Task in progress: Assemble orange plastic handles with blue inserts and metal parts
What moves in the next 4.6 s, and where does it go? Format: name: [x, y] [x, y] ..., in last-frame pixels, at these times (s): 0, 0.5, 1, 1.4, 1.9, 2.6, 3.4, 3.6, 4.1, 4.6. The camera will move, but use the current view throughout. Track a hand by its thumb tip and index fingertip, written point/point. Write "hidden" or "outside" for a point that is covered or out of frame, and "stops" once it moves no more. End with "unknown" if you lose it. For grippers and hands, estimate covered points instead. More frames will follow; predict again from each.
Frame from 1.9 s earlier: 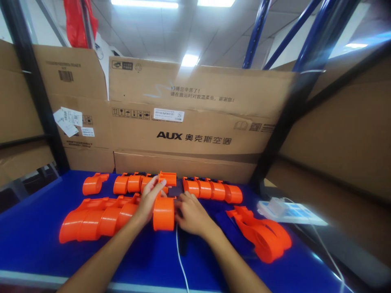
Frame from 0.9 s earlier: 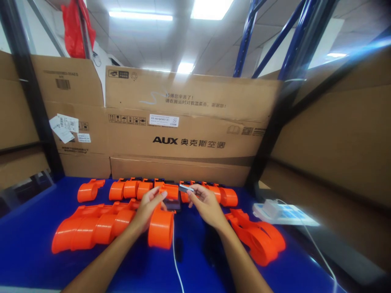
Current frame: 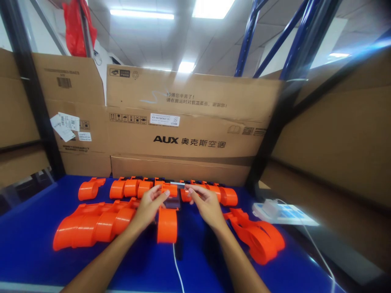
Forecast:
orange plastic tape dispenser handle: [167, 218] [165, 220] [161, 215] [168, 221] [172, 226] [163, 222] stops
metal blade strip: [178, 184] [173, 186] [167, 182] [171, 186] hidden hidden hidden hidden hidden hidden
black plastic cover: [178, 247] [178, 247] [181, 242] [189, 188] [175, 191] [168, 188] stops
left hand: [170, 190]/[167, 185] [171, 193]/[172, 192] [166, 187]/[166, 185] [172, 194]/[169, 187] [176, 201]/[174, 190] [170, 194]/[168, 188] stops
right hand: [189, 189]/[186, 185] [184, 195]/[178, 194] [184, 242]/[182, 234] [190, 193]/[189, 187] [182, 198]/[180, 187] [198, 197]/[196, 197] unknown

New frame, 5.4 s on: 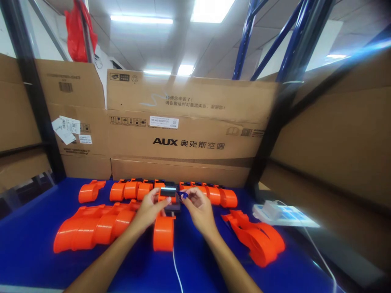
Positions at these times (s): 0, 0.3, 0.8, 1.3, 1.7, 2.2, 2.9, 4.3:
orange plastic tape dispenser handle: [163, 226] [164, 226] [163, 229] [163, 230] [163, 230] [163, 229] [168, 235] [131, 189]
blue plastic side insert: [184, 195] [181, 199] [179, 202] [178, 203] [177, 202] [177, 203] [177, 199] [120, 165]
left hand: [172, 196]/[169, 190] [171, 196]/[168, 190] [172, 198]/[169, 191] [173, 199]/[168, 192] [173, 199]/[170, 191] [174, 200]/[171, 193] [175, 202]/[171, 183] [120, 167]/[133, 169]
right hand: [182, 195]/[186, 195] [179, 201]/[181, 203] [180, 202]/[183, 209] [179, 204]/[183, 211] [177, 205]/[181, 212] [177, 206]/[182, 213] [192, 191]/[184, 182] [143, 226]/[144, 211]

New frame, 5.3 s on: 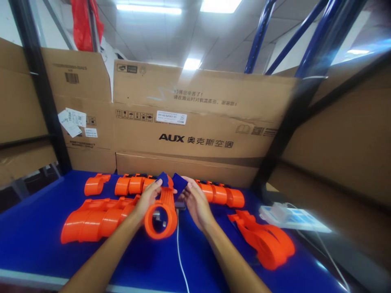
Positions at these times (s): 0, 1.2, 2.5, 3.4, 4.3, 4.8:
orange plastic tape dispenser handle: [162, 212] [181, 206] [169, 192] [168, 185] [109, 186] [111, 185]
blue plastic side insert: [162, 179] [164, 188] hidden hidden hidden hidden
blue plastic side insert: [179, 183] [180, 191] [179, 200] [184, 168] hidden hidden
left hand: [163, 180]/[173, 182] [173, 195]/[168, 180] [172, 195]/[165, 184] [162, 184]/[160, 171] [121, 170]/[116, 175] [105, 175]/[101, 176]
right hand: [188, 183]/[183, 178] [183, 195]/[180, 181] [174, 208]/[179, 185] [205, 188]/[187, 180] [204, 188]/[181, 190] [207, 187]/[184, 190]

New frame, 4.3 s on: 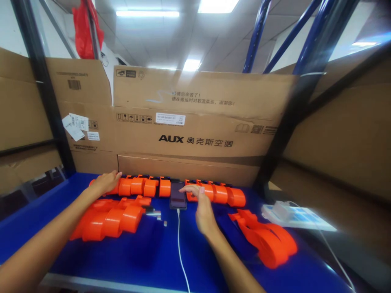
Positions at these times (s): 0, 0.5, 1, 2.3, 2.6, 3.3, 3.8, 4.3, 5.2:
orange plastic tape dispenser handle: [93, 184] [98, 187] [133, 164] hidden hidden [173, 216] [171, 217] stops
metal blade strip: hidden hidden hidden hidden hidden [192, 182] [190, 183] [187, 179] [184, 181]
left hand: [122, 172]/[118, 177] [107, 177]/[103, 177] [127, 160]/[124, 158] unknown
right hand: [202, 187]/[180, 190] [205, 186]/[183, 190] [194, 186]/[184, 187] [167, 223]/[165, 219] [180, 211]/[179, 211] [198, 182]/[196, 182] [196, 183]/[194, 182] [202, 180]/[197, 178] [198, 182]/[193, 184]

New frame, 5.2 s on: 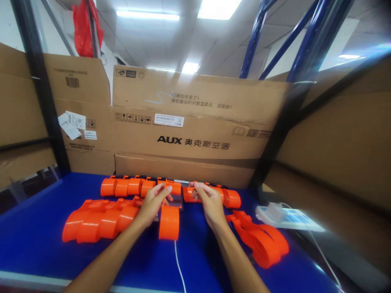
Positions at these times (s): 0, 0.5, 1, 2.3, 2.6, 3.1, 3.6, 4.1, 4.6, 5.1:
orange plastic tape dispenser handle: [169, 216] [169, 219] [158, 204] [165, 215] [166, 215] [167, 216] [173, 222] [176, 225] [176, 226] [170, 222]
metal blade strip: [182, 182] [176, 185] [162, 173] [171, 180] [172, 180] [173, 181] [176, 185] hidden hidden hidden
black plastic cover: hidden hidden hidden [209, 223] [198, 217] [194, 210] [191, 191] [182, 191] [178, 191] [168, 188]
left hand: [171, 187]/[170, 191] [174, 190]/[173, 193] [157, 176]/[158, 184] [167, 185]/[167, 191] [168, 187]/[168, 191] [170, 187]/[169, 189] [175, 192]/[173, 191] [181, 199]/[180, 192] [180, 204]/[180, 193] [174, 197]/[170, 192]
right hand: [195, 184]/[191, 186] [191, 185]/[185, 192] [211, 203]/[211, 205] [208, 231]/[204, 220] [196, 223]/[195, 217] [190, 213]/[190, 210] [191, 195]/[187, 182] [186, 196]/[184, 190] [188, 198]/[184, 185] [194, 215]/[197, 209]

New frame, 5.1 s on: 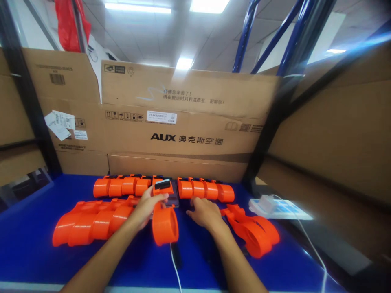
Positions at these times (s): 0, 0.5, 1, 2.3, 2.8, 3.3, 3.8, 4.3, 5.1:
orange plastic tape dispenser handle: [164, 219] [165, 220] [166, 224] [165, 222] [166, 224] [166, 225] [166, 232] [162, 227] [148, 205]
black plastic cover: [162, 185] [164, 186] [168, 189] [166, 187] [167, 188] [167, 188] [170, 190] hidden hidden
blue plastic side insert: hidden hidden [185, 194] [176, 194] [176, 195] [175, 194] [177, 196] [171, 193] [143, 173]
left hand: [168, 193]/[164, 189] [170, 195]/[166, 190] [173, 196]/[171, 192] [171, 192]/[169, 189] [173, 194]/[170, 188] [172, 194]/[170, 189] [177, 204]/[177, 187] [175, 196]/[176, 187] [144, 170]/[156, 172]
right hand: [190, 211]/[192, 204] [194, 206]/[194, 207] [186, 189]/[192, 189] [177, 197]/[178, 199] [176, 198]/[178, 202] [177, 199]/[180, 202] [181, 192]/[177, 184] [175, 192]/[178, 188] [149, 229]/[142, 224]

